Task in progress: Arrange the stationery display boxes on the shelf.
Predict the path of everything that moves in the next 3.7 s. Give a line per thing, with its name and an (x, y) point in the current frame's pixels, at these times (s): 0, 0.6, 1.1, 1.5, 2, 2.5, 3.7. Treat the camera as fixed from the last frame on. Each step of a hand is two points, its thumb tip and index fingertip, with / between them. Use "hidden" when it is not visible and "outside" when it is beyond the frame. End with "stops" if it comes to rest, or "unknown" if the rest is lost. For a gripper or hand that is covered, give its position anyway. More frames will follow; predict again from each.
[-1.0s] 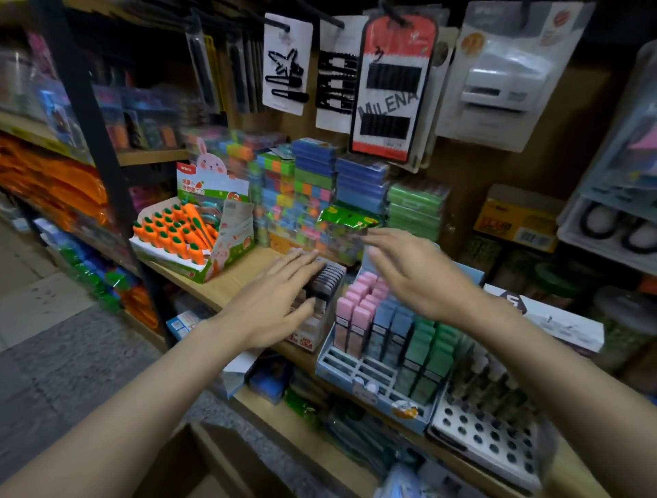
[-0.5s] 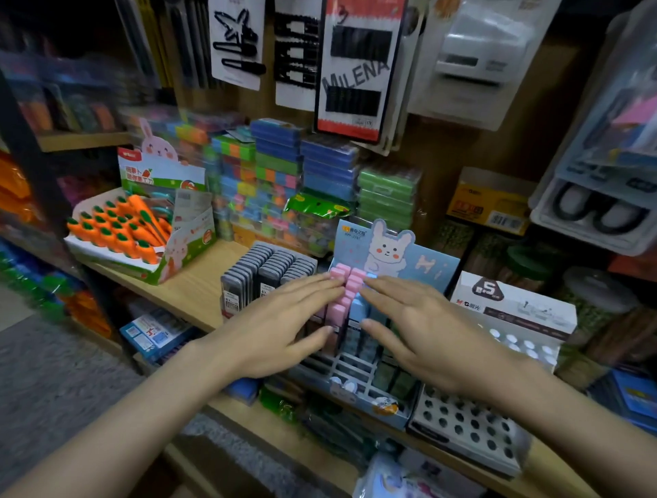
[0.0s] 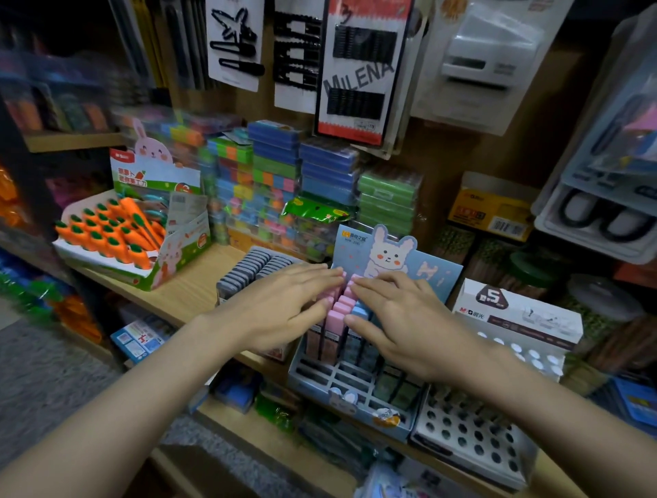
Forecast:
left hand: (332, 296)/(348, 271) (330, 314)/(350, 281) (356, 347)/(375, 299) (361, 350)/(378, 302) (404, 367)/(421, 316) (413, 339)/(422, 293) (425, 408)/(410, 327)
right hand: (345, 314)/(346, 285) (377, 302)/(370, 272) (410, 364)/(396, 316) (395, 365)/(381, 299) (443, 366)/(426, 326) (418, 359)/(426, 309) (518, 421)/(513, 348)

